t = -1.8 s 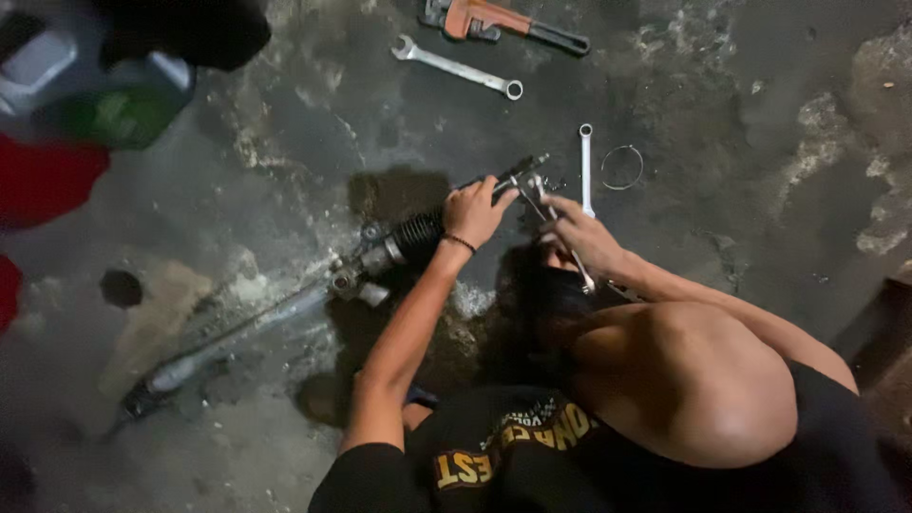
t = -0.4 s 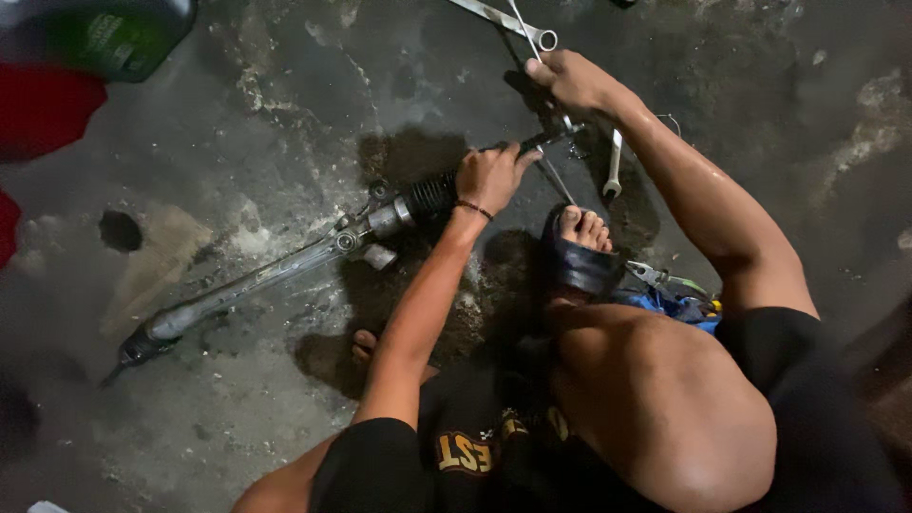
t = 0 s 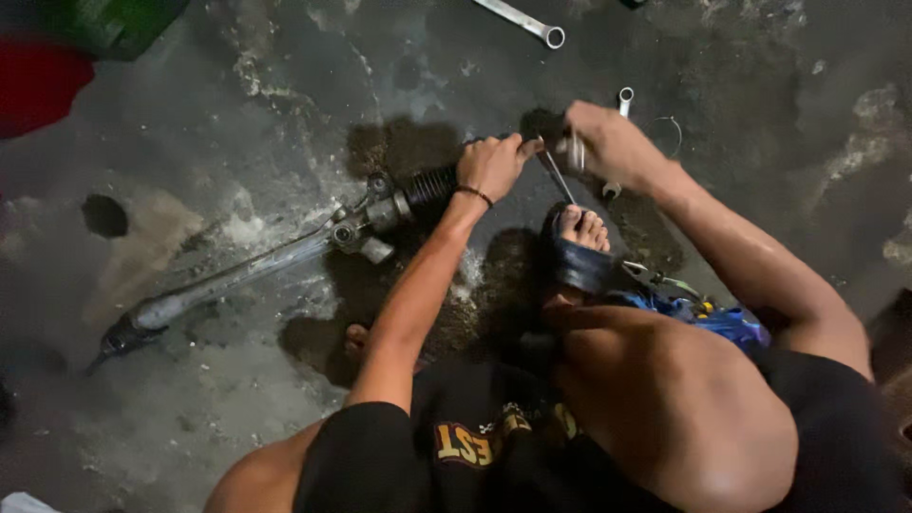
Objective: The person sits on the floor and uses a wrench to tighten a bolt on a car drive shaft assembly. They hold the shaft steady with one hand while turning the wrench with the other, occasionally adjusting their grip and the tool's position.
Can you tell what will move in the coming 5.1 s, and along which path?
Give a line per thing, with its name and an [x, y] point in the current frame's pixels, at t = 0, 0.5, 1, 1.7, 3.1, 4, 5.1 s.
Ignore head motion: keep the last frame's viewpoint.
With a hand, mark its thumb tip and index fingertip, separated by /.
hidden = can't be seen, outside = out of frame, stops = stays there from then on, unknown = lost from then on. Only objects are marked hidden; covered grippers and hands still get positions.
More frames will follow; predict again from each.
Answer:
silver combination wrench: [574, 145] [580, 200] [594, 35] [549, 46] [599, 200] [544, 53] [587, 185]
right hand: [572, 152]/[575, 139] [573, 191]/[566, 173] [593, 2]/[583, 36] [541, 40]/[544, 75] [591, 188]/[586, 168] [531, 47]/[539, 81] [584, 206]/[580, 192]

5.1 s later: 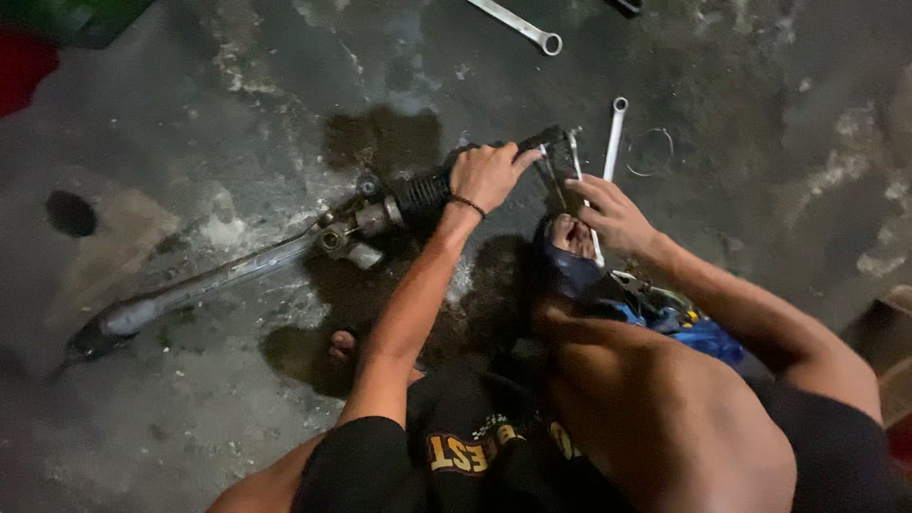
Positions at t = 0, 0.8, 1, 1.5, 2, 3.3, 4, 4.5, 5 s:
silver combination wrench: [584, 197] [607, 124] [604, 119] [601, 119] [592, 136] [603, 129] stops
right hand: [581, 218]/[577, 204] [570, 126]/[578, 138] [568, 128]/[575, 139] [567, 136]/[577, 143] [583, 136]/[579, 135] [566, 133]/[578, 155] [573, 138]/[579, 156] [571, 138]/[577, 146] [567, 126]/[579, 146]

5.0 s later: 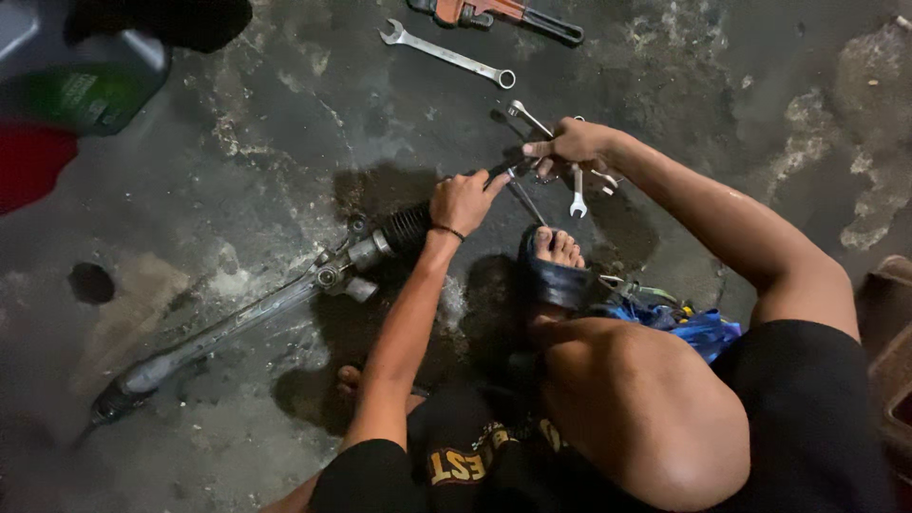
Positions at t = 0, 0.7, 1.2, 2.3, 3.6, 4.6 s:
silver combination wrench: [561, 145] [563, 145] [559, 141] [560, 145] [567, 133] [569, 128]
left hand: [507, 175]/[483, 187] [506, 177]/[482, 191] [508, 177]/[482, 190] [507, 190]/[483, 188] [387, 275]/[357, 249] [389, 268]/[355, 246]
right hand: [523, 148]/[538, 165] [522, 148]/[545, 166] [534, 161]/[530, 150] [527, 159]/[539, 167] [534, 128]/[540, 147] [544, 149]/[540, 139]

